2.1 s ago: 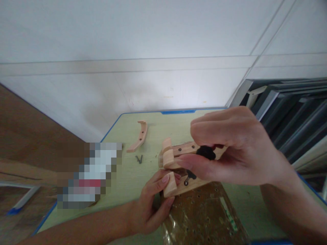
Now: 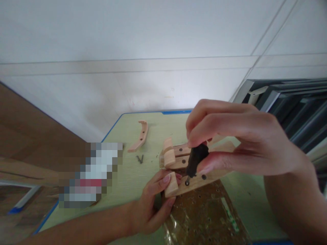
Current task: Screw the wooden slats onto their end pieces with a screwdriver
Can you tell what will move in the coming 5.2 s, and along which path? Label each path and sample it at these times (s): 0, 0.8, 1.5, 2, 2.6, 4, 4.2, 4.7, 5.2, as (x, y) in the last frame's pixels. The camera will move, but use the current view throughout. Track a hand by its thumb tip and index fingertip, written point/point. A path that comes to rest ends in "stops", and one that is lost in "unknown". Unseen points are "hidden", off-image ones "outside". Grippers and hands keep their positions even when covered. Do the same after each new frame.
black-handled screwdriver: (195, 160) (196, 164) (197, 167) (200, 172) (202, 170) (206, 161) (205, 163) (201, 169) (202, 169)
left hand: (169, 201)/(169, 177) (168, 201)/(178, 184) (167, 202)/(168, 177) (168, 200)/(171, 177) (168, 201)/(169, 177) (171, 199)/(173, 179) (171, 200)/(176, 182) (169, 201)/(170, 177) (169, 201)/(170, 178)
right hand: (200, 171)/(196, 156) (172, 171)/(215, 165) (215, 160)/(179, 163) (213, 168)/(190, 172) (216, 176)/(193, 164) (200, 178)/(226, 158) (204, 184)/(214, 161) (220, 174)/(194, 167) (218, 160)/(194, 162)

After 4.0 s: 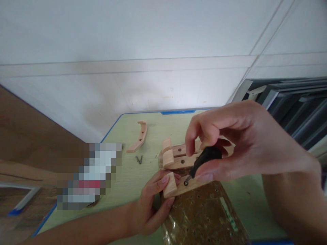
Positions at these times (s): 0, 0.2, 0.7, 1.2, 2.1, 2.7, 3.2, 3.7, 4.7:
black-handled screwdriver: (202, 161) (200, 163) (196, 169) (197, 170) (197, 163) (195, 155) (194, 157) (193, 161) (188, 166)
small dark screw: (186, 183) (187, 185) (181, 185) (182, 187) (182, 186) (184, 184) (181, 186) (178, 192) (172, 221)
left hand: (169, 200)/(170, 180) (169, 200)/(173, 183) (167, 202)/(167, 178) (167, 202)/(167, 179) (166, 201)/(166, 177) (168, 201)/(168, 178) (165, 202)/(165, 178) (165, 204)/(165, 181) (159, 220)/(157, 199)
right hand: (195, 179)/(222, 158) (199, 185)/(210, 161) (215, 175)/(189, 168) (213, 161)/(189, 163) (208, 165)/(200, 159) (188, 143)/(206, 144) (185, 166)/(186, 156) (211, 156)/(182, 151) (192, 151)/(191, 150)

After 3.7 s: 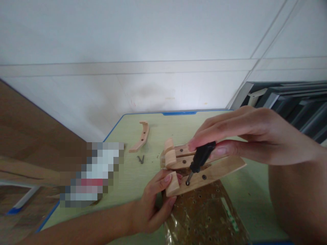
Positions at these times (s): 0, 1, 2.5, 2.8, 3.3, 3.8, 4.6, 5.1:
black-handled screwdriver: (200, 157) (194, 162) (199, 153) (202, 152) (199, 151) (196, 153) (198, 157) (199, 160)
small dark screw: (188, 184) (181, 211) (191, 192) (193, 188) (191, 190) (190, 192) stops
left hand: (169, 200)/(172, 178) (165, 215)/(165, 193) (168, 205)/(171, 183) (171, 201)/(174, 179) (170, 203)/(171, 180) stops
right hand: (217, 153)/(190, 148) (198, 148)/(197, 148) (202, 151)/(203, 137) (199, 151)/(212, 139) (191, 145)/(208, 132) (206, 137)/(183, 135) (208, 145)/(196, 144) (204, 151)/(208, 147)

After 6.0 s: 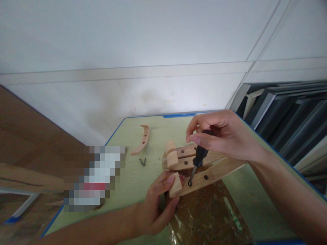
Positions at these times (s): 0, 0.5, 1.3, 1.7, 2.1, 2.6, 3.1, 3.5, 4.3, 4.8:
black-handled screwdriver: (201, 153) (193, 154) (194, 155) (195, 160) (193, 159) (195, 159) (195, 158) (196, 159) (195, 159) (197, 159)
right hand: (190, 139)/(215, 143) (193, 152)/(183, 146) (204, 139)/(183, 141) (203, 149)/(181, 148) (197, 150)/(182, 147) (198, 162)/(196, 150) (195, 161)/(201, 149) (194, 166)/(206, 150) (203, 151)/(194, 148) (213, 147)/(193, 146)

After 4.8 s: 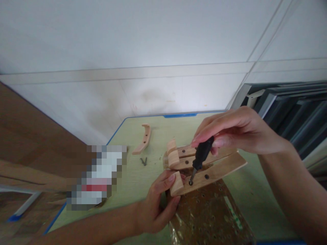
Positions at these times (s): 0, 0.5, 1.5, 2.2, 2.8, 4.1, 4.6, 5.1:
right hand: (216, 145)/(196, 144) (206, 143)/(201, 138) (200, 144)/(198, 134) (210, 141)/(196, 144) (203, 143)/(205, 141) (193, 147)/(195, 145) (216, 145)/(191, 142) (208, 145)/(188, 143)

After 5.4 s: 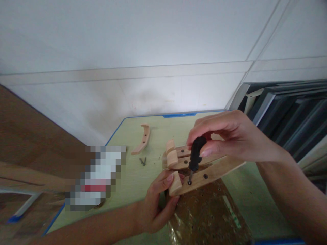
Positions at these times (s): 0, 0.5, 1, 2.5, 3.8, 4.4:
right hand: (198, 155)/(190, 148) (191, 151)/(208, 143) (196, 157)/(194, 149) (194, 159)/(213, 145) (202, 158)/(207, 147) (195, 151)/(219, 142)

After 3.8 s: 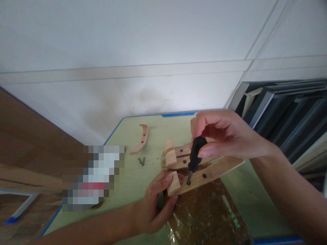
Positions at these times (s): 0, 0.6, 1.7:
right hand: (200, 159)/(205, 147) (192, 151)/(218, 141) (207, 154)/(198, 150)

